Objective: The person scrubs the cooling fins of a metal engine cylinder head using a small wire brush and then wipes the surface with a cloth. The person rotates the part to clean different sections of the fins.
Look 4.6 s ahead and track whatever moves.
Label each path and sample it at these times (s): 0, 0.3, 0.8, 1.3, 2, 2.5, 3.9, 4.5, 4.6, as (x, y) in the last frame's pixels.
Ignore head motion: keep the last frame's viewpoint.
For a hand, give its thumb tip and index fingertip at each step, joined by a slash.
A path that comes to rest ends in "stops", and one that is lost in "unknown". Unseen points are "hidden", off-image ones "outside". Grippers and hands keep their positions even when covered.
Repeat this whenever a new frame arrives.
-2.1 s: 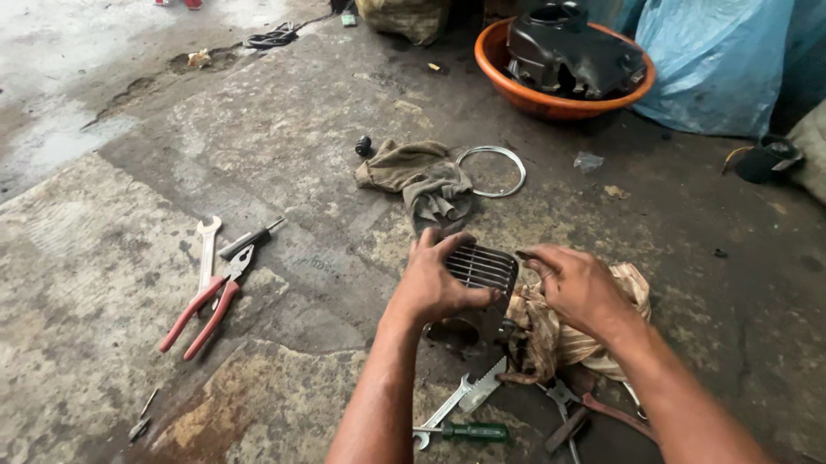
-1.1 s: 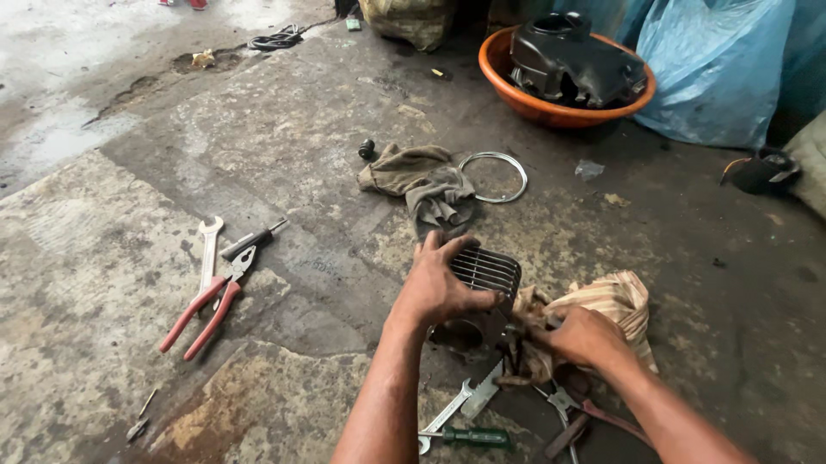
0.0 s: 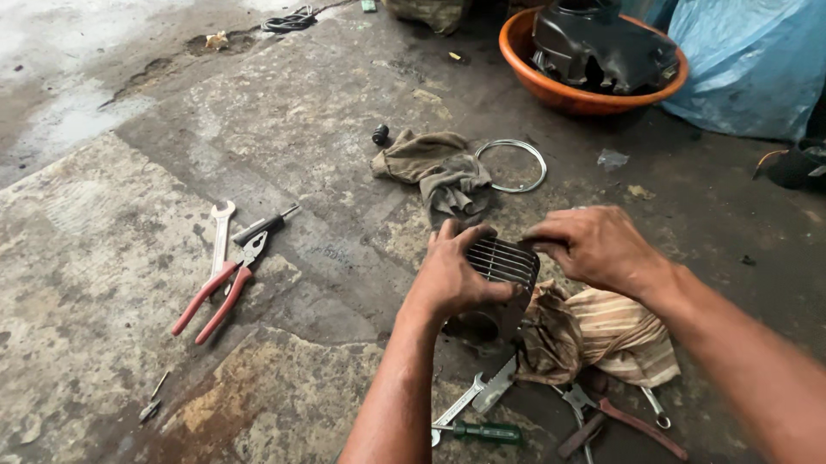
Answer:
small flat metal scraper blade: (530, 242) (528, 245) (528, 245) (531, 247) (534, 244) (545, 239) hidden (592, 261) (600, 273)
right hand: (544, 246)/(527, 235) (544, 241)/(527, 242) (543, 242)/(532, 244) (545, 247)/(539, 247) (549, 246)/(542, 250) (562, 250)/(553, 237) (536, 254)/(528, 249) (597, 261)/(586, 249) (610, 276)/(595, 265)

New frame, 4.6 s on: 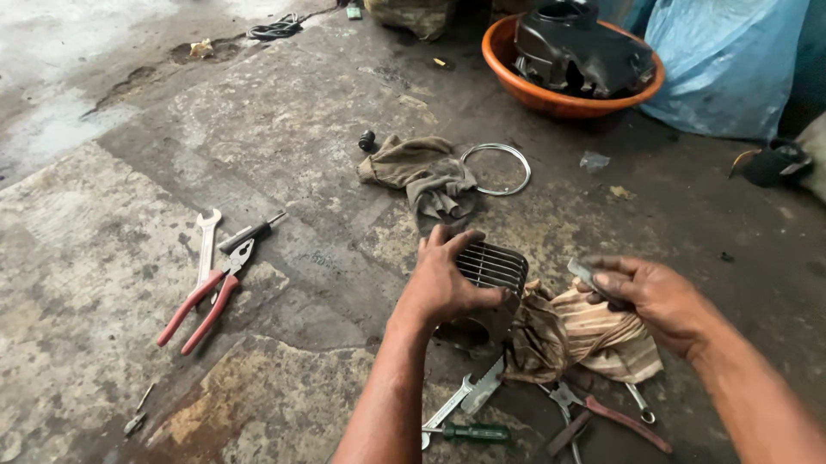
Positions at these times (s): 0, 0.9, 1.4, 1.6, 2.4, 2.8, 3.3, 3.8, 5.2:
beige striped cloth: (582, 333) (584, 331) (584, 328) (585, 329) (591, 329) (594, 326) (598, 329) (593, 326) (587, 322)
small flat metal scraper blade: (589, 277) (500, 256) (497, 239) (523, 259) (529, 262) (549, 280) (533, 262) (537, 280) (526, 267)
right hand: (598, 280)/(584, 268) (509, 257)/(495, 241) (492, 245)/(491, 234) (516, 262)/(503, 247) (530, 270)/(501, 250) (532, 285)/(530, 285) (528, 265)/(525, 251) (551, 306)/(536, 285) (531, 276)/(516, 261)

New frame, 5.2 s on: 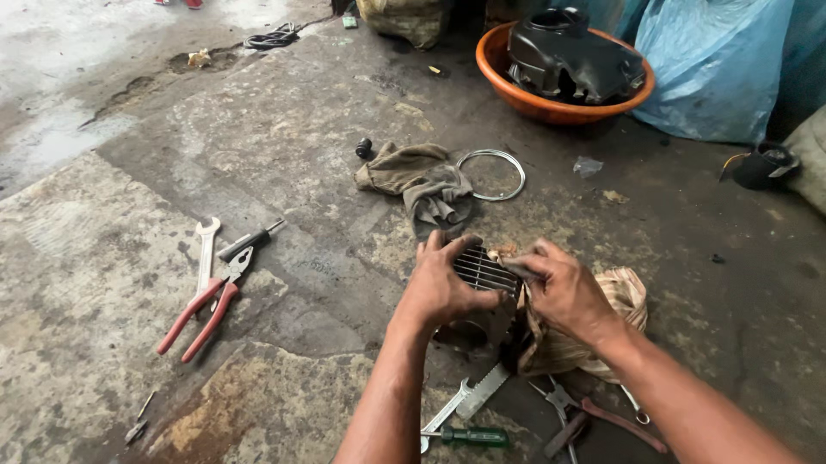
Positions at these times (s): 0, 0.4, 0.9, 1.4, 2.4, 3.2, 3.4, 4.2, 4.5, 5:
finned metal engine cylinder: (475, 298) (475, 298) (478, 299) (478, 307) (479, 302) (479, 301) (477, 299) (488, 298) (479, 297) (493, 324)
beige striped cloth: (580, 324) (586, 326) (584, 323) (578, 329) (574, 333) (582, 333) (578, 333) (596, 340) (617, 330) (597, 333)
small flat metal scraper blade: (520, 269) (493, 256) (520, 270) (564, 269) (510, 267) (485, 252) (502, 269) (569, 288) (534, 273) (546, 271)
left hand: (496, 305)/(466, 239) (492, 305)/(471, 236) (497, 305)/(471, 240) (504, 313)/(476, 247) (496, 307)/(473, 243) (496, 306)/(469, 237) (495, 303)/(471, 241) (505, 295)/(457, 215) (464, 252)/(442, 246) (470, 277)/(449, 266)
right hand: (525, 278)/(510, 263) (487, 260)/(478, 248) (518, 273)/(507, 263) (555, 278)/(560, 263) (512, 271)/(515, 255) (486, 262)/(480, 252) (510, 271)/(489, 259) (551, 281)/(545, 286) (533, 283)/(524, 263) (546, 283)/(543, 282)

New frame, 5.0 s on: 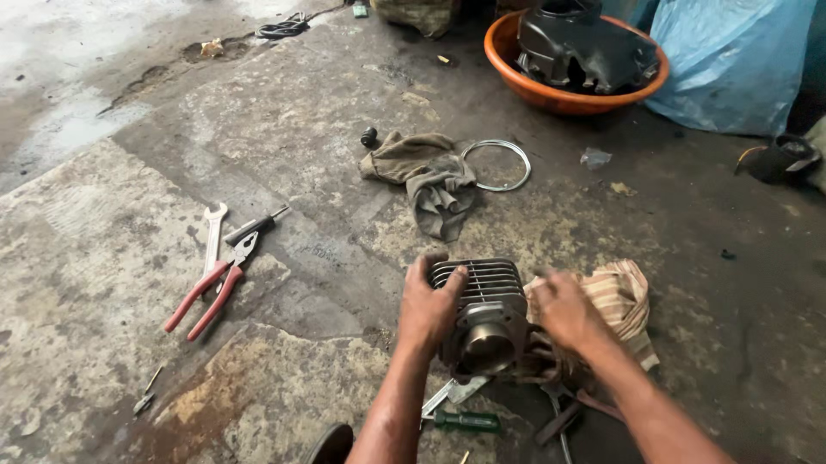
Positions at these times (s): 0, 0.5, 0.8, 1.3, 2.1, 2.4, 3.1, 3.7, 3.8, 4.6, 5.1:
small flat metal scraper blade: (538, 264) (550, 261) (529, 261) (533, 236) (523, 269) (505, 270) (511, 272) (510, 266) (514, 269) (527, 269) (521, 272)
left hand: (461, 268)/(441, 257) (453, 266)/(445, 262) (455, 266)/(445, 261) (456, 269)/(445, 263) (455, 268)/(446, 262) (463, 275)/(457, 261) stops
right hand: (539, 276)/(537, 275) (533, 264)/(534, 240) (532, 266)/(525, 250) (658, 216)/(541, 229) (534, 276)/(530, 265) (515, 282)/(509, 267) (524, 280)/(516, 272) (515, 276)/(508, 263) (520, 273)/(513, 262) (541, 274)/(541, 264) (524, 279)/(524, 268)

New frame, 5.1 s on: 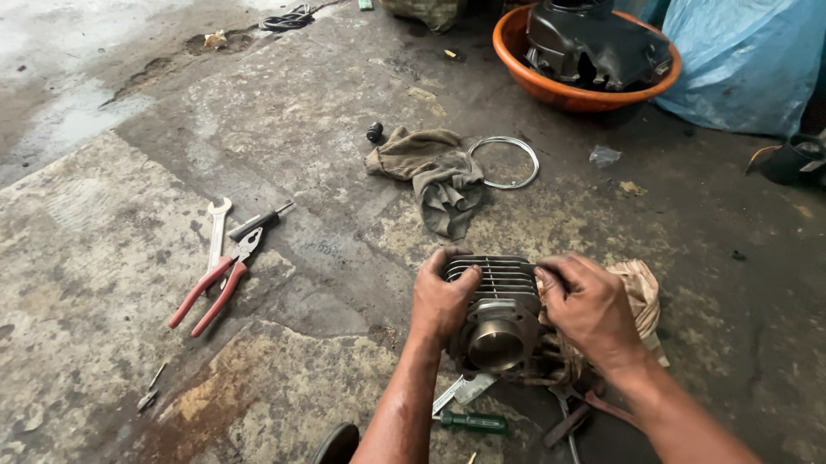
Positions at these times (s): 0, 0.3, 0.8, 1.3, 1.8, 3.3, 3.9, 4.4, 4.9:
small flat metal scraper blade: (533, 268) (533, 271) (526, 270) (528, 269) (546, 276) (543, 273) (543, 275) (545, 266) (548, 275)
right hand: (537, 275)/(536, 264) (539, 277)/(529, 266) (537, 277)/(530, 267) (535, 268)/(528, 259) (544, 274)/(552, 273) (540, 273)/(547, 270) (540, 272)/(543, 272) (542, 264)/(548, 262) (551, 279)/(556, 278)

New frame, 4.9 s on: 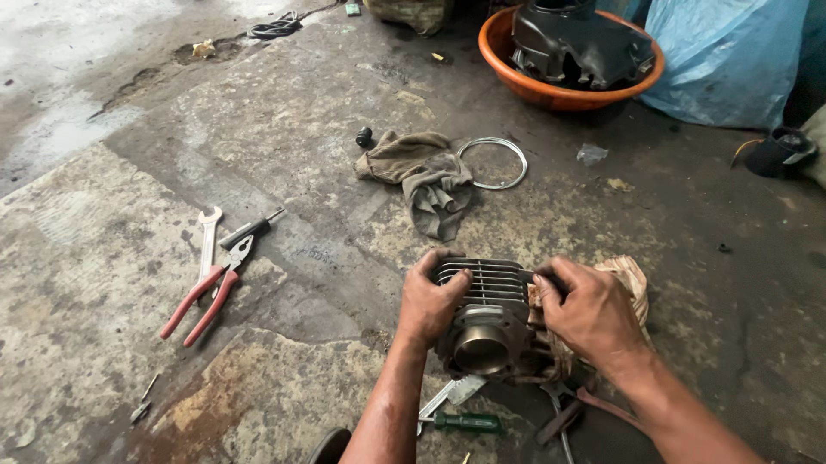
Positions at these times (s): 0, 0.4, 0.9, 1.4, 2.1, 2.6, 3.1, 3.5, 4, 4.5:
small flat metal scraper blade: (536, 276) (535, 274) (524, 274) (512, 271) (534, 270) (514, 271) (515, 271) (571, 268) (571, 297) (525, 263)
right hand: (538, 280)/(544, 278) (536, 279)/(541, 274) (526, 276)/(528, 273) (520, 276)/(522, 271) (528, 272)/(538, 266) (519, 275)/(528, 268) (510, 273)/(519, 271) (574, 271)/(571, 265) (558, 308)/(575, 289) (533, 278)/(520, 259)

